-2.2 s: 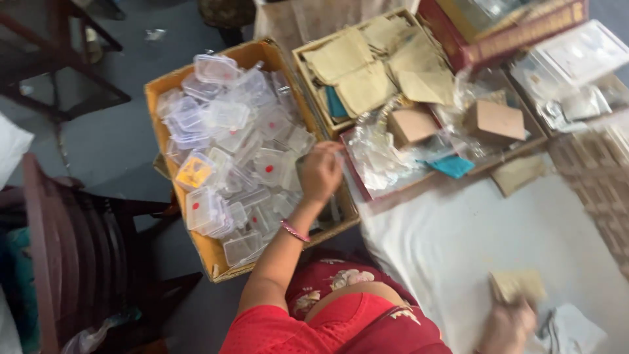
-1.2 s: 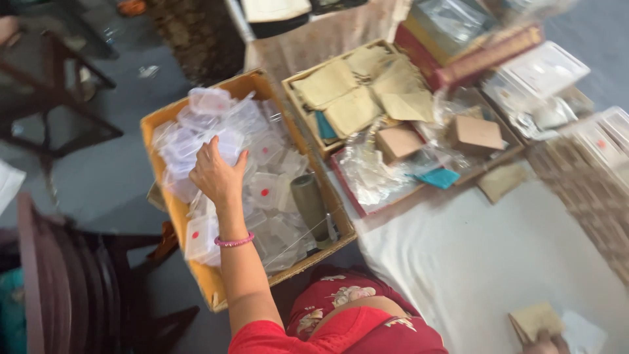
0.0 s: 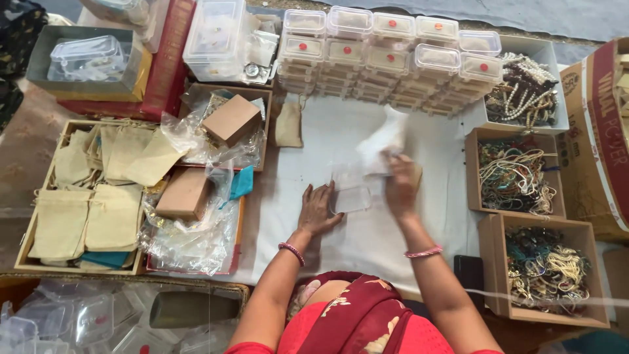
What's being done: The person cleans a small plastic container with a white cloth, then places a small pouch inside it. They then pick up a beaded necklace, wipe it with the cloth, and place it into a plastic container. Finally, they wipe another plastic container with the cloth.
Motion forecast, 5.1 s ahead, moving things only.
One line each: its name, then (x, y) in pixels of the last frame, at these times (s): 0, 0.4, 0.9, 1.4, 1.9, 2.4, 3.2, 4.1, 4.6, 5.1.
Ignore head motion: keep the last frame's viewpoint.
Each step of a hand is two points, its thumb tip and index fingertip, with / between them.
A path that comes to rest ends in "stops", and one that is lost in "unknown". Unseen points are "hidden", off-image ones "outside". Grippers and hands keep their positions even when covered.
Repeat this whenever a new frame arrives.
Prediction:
small clear plastic container with hinged lid: (352, 191) (341, 195) (346, 197) (346, 195) (342, 186) (349, 186) (345, 181) stops
white wiping cloth: (383, 143) (333, 172) (333, 197) (325, 184) (331, 179) (335, 185) (341, 178) (337, 179) (361, 203) (338, 200)
left hand: (341, 215)/(330, 181) (340, 215)/(330, 185) (341, 217)/(330, 186) (344, 215)/(332, 182) (344, 214)/(333, 183) (344, 212)/(336, 197) (345, 210)/(336, 200) (345, 213)/(337, 201) (344, 212)/(336, 200) (345, 213)/(338, 194)
right hand: (393, 173)/(385, 154) (345, 184)/(346, 168) (370, 191)/(359, 185) (349, 176)/(337, 169) (334, 184)/(336, 166) (356, 172)/(363, 177) (358, 173)/(352, 164) (341, 181)/(334, 179) (353, 177)/(356, 172) (350, 191)/(344, 181)

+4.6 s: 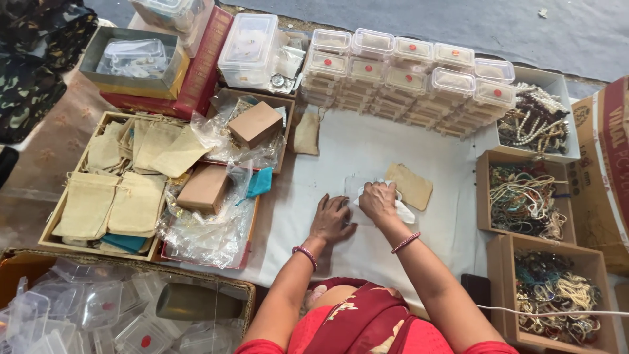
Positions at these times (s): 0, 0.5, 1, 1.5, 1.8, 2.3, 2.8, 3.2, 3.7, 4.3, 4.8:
white wiping cloth: (387, 203) (369, 197) (372, 192) (377, 197) (375, 196) (385, 202) (374, 213) (375, 218) (364, 222) (357, 221) (363, 226)
left hand: (355, 226)/(347, 214) (355, 228)/(349, 208) (355, 227)/(348, 215) (355, 227)/(348, 214) (355, 227)/(348, 215) (354, 226)/(348, 213) (354, 229)/(346, 206) (356, 232)/(349, 201) (355, 236)/(354, 202) (356, 234)/(355, 204) (353, 234)/(353, 199)
right hand: (365, 194)/(368, 189) (361, 207)/(357, 197) (357, 198)/(348, 183) (387, 202)/(372, 199) (357, 199)/(348, 192) (360, 194)/(367, 187) (354, 216)/(352, 202) (363, 227)/(368, 214) (358, 230)/(355, 224) (356, 222)/(367, 220) (354, 222)/(355, 216)

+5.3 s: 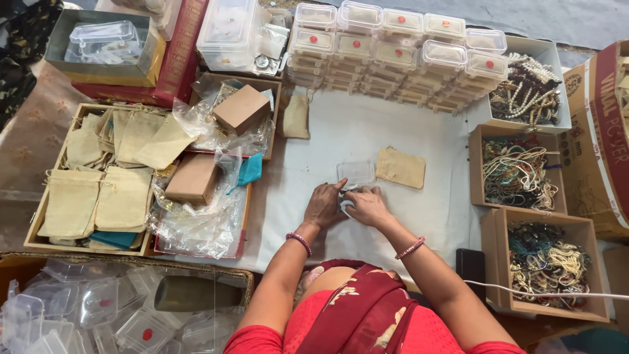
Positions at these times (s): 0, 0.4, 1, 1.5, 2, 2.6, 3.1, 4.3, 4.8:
small clear plastic container with hinged lid: (356, 182) (356, 182) (351, 183) (352, 186) (356, 184) (354, 183) (358, 185) (333, 196) (327, 194)
white wiping cloth: (352, 203) (357, 203) (367, 188) (347, 169) (362, 179) (372, 170) (354, 190) stops
left hand: (348, 214)/(345, 178) (349, 213)/(345, 179) (351, 214)/(346, 180) (355, 213)/(343, 183) (356, 217)/(348, 184) (357, 217)/(344, 185) (356, 219)/(345, 185) (318, 181)/(338, 184) (300, 181)/(330, 178)
right hand: (348, 210)/(345, 201) (357, 200)/(362, 201) (360, 176)/(363, 172) (350, 179)/(337, 165) (372, 182)/(360, 178) (363, 177)/(356, 170) (349, 184)/(346, 179) (333, 189)/(331, 169) (321, 211)/(321, 181)

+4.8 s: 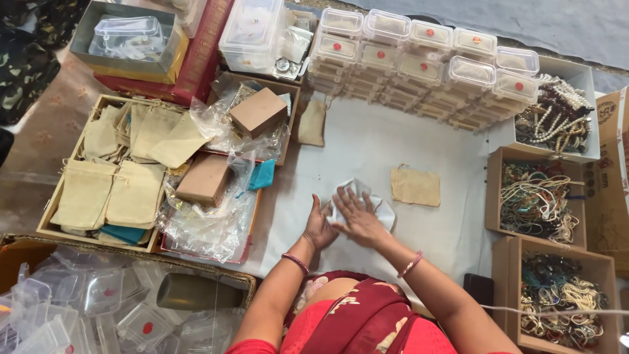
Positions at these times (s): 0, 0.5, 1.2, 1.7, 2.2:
small clear plastic container with hinged lid: (339, 209) (335, 209) (348, 203) stops
white wiping cloth: (364, 206) (361, 206) (381, 223) (387, 226) (405, 225)
left hand: (312, 194)/(344, 193) (309, 194)/(343, 194) (322, 198)/(344, 192) (325, 200)/(345, 193) (331, 201)/(343, 194)
right hand: (331, 226)/(334, 196) (327, 229)/(329, 198) (357, 245)/(355, 220) (360, 237)/(356, 222) (380, 227)/(379, 214)

